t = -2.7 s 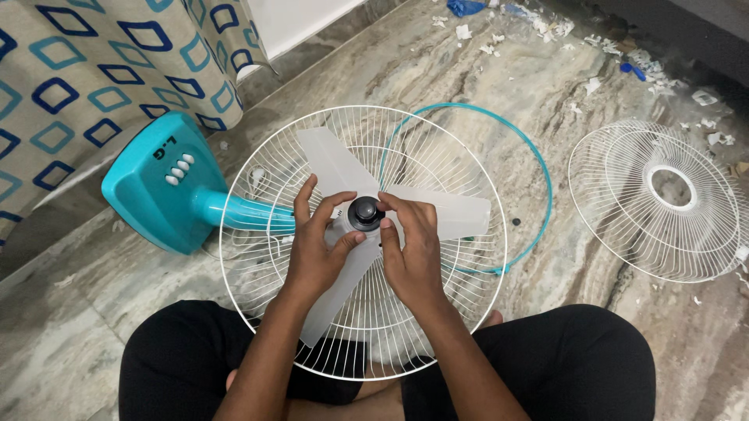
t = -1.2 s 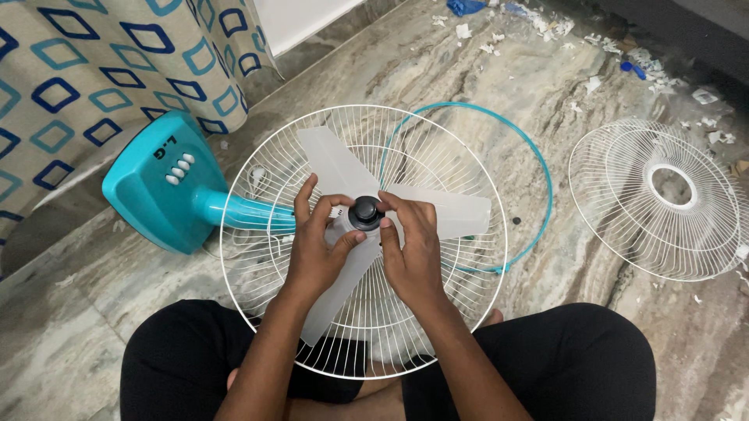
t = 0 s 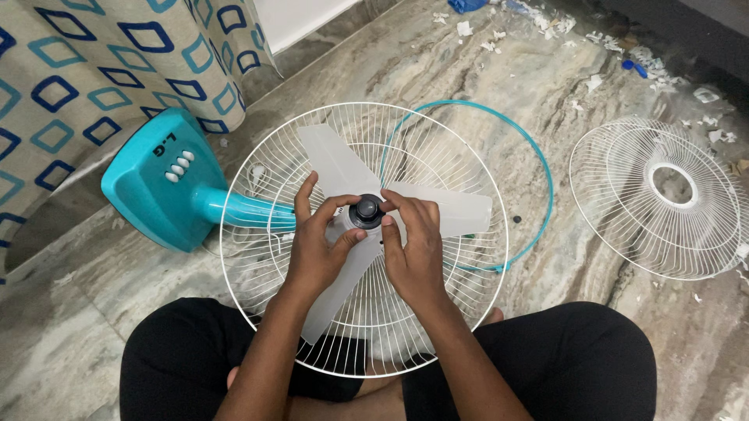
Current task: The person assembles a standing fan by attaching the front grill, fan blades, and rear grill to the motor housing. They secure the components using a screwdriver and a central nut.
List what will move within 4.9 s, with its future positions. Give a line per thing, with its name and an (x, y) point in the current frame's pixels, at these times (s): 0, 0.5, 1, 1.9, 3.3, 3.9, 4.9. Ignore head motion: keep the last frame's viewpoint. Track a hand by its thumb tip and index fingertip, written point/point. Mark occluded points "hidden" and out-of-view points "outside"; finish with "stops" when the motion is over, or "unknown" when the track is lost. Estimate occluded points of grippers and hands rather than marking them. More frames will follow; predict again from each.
left hand: (366, 234)/(356, 202) (366, 235)/(357, 201) (363, 235)/(353, 195) (366, 246)/(354, 198) (368, 247)/(353, 197) (365, 246)/(343, 186) (360, 242)/(334, 186)
right hand: (384, 215)/(384, 191) (383, 218)/(383, 190) (356, 229)/(378, 202) (356, 226)/(370, 198) (356, 221)/(365, 201) (347, 229)/(376, 200) (365, 222)/(377, 198)

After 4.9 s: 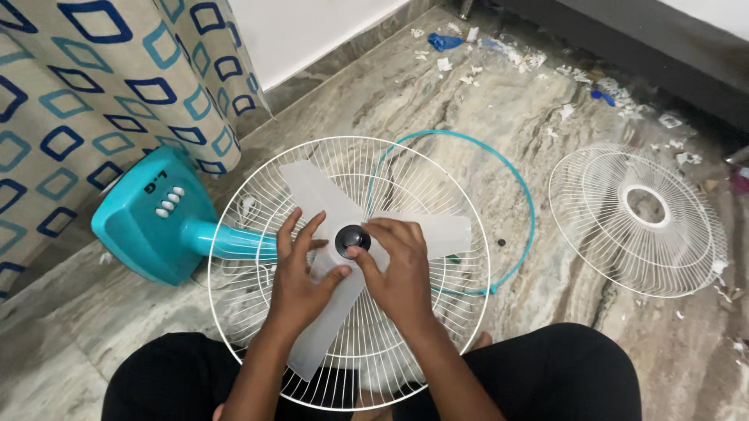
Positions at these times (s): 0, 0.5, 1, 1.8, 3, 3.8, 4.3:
black central nut: (352, 241) (358, 239) (355, 236) (359, 237) (362, 237) (365, 233) (367, 230)
translucent three-blade fan propeller: (351, 246) (358, 244) (358, 244) (360, 245) (365, 243) stops
left hand: (349, 268)/(323, 214) (330, 242)/(325, 215) (347, 249)/(357, 234) (356, 247)/(359, 232) (354, 247)/(359, 231) (413, 239)/(411, 235) (425, 242)/(433, 230)
right hand: (353, 248)/(364, 225) (384, 258)/(392, 241) (411, 251)/(419, 273) (388, 251)/(392, 239) (381, 266)/(386, 242) (422, 247)/(425, 235) (440, 229)/(439, 219)

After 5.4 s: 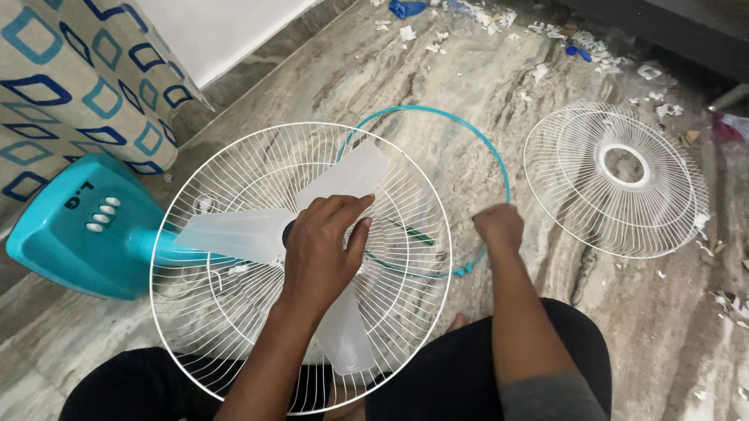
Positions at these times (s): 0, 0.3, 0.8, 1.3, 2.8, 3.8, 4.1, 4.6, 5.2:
teal plastic rim ring: (423, 192) (423, 192) (427, 192) (449, 168) (298, 217) (302, 243) (302, 246) (302, 248) (301, 252)
left hand: (367, 221)/(372, 196) (367, 221)/(370, 195) (363, 227)/(368, 201) (360, 234)/(362, 206) (116, 237)/(141, 219) (164, 266)/(154, 258) (166, 266)/(156, 257) (163, 269)/(145, 256) (163, 274)/(146, 261)
right hand: (474, 210)/(487, 214) (467, 237)/(500, 229) (473, 241)/(502, 236) (485, 219)/(490, 221) (464, 246)/(460, 203) (459, 222)/(461, 214) stops

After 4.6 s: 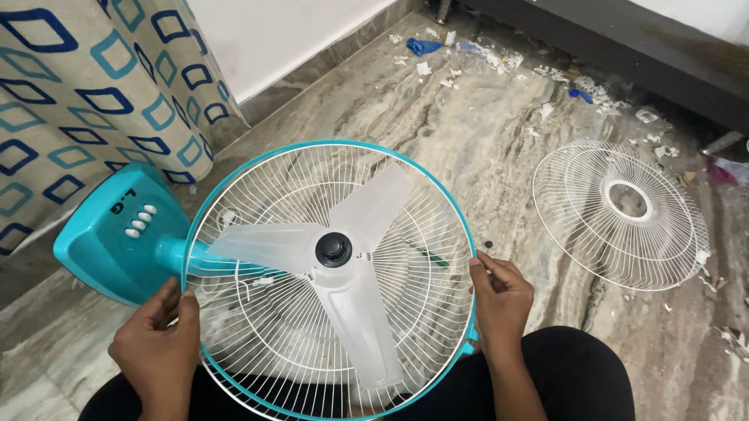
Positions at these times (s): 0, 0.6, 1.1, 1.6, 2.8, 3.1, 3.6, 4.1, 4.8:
left hand: (188, 294)/(171, 280) (187, 299)/(170, 285) (187, 305)/(170, 291) (188, 306)/(170, 292) (216, 354)/(184, 310) (220, 353)/(185, 310) (194, 319)/(179, 298) (196, 233)/(186, 223) (197, 224)/(197, 218)
right hand: (473, 262)/(476, 251) (475, 262)/(477, 252) (474, 264)/(475, 254) (470, 267)/(474, 255) (460, 282)/(467, 252) (458, 283)/(466, 254) (460, 281)/(468, 255) (460, 284)/(470, 259) (460, 287)/(469, 258)

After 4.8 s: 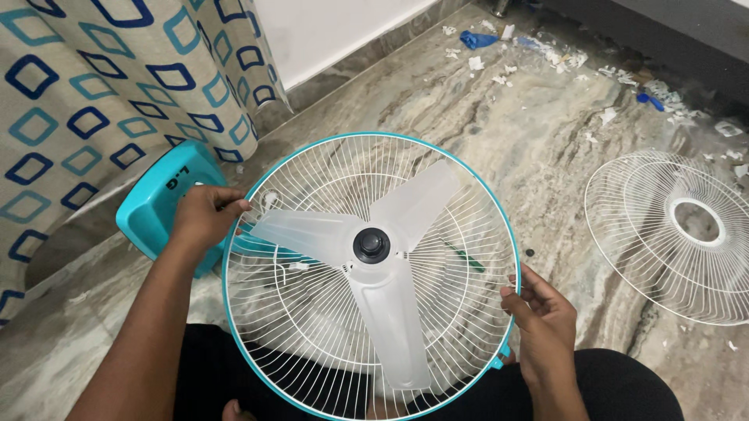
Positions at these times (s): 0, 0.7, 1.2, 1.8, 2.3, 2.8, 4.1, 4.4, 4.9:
black central nut: (371, 246) (371, 246) (376, 243) (376, 187) stops
translucent three-blade fan propeller: (372, 251) (372, 251) (377, 250) (377, 196) (375, 192) (371, 198) stops
teal plastic rim ring: (372, 277) (374, 275) (374, 275) (369, 216) (366, 209) (364, 211) (364, 211) (364, 211) (354, 208)
teal fan body with white rear grill: (291, 249) (291, 249) (294, 245) (298, 203) (296, 200) (293, 207) stops
green-handled screwdriver: (466, 257) (466, 257) (466, 257) (466, 257) (466, 257) (467, 255) (531, 357) (508, 342) (473, 333)
left hand: (248, 204)/(248, 198) (240, 224)/(238, 212) (247, 300)/(241, 278) (256, 234)/(259, 220) (265, 238)/(258, 222) (229, 265)/(248, 251) (474, 316)/(485, 277) (478, 320)/(506, 266) (460, 300)/(488, 262)
right hand: (503, 295)/(515, 266) (505, 291)/(516, 266) (503, 286)/(509, 264) (492, 233)/(504, 212) (512, 216)/(507, 208) (484, 253)/(476, 248) (505, 355)/(508, 330) (485, 335)/(496, 323) (465, 341)/(467, 339)

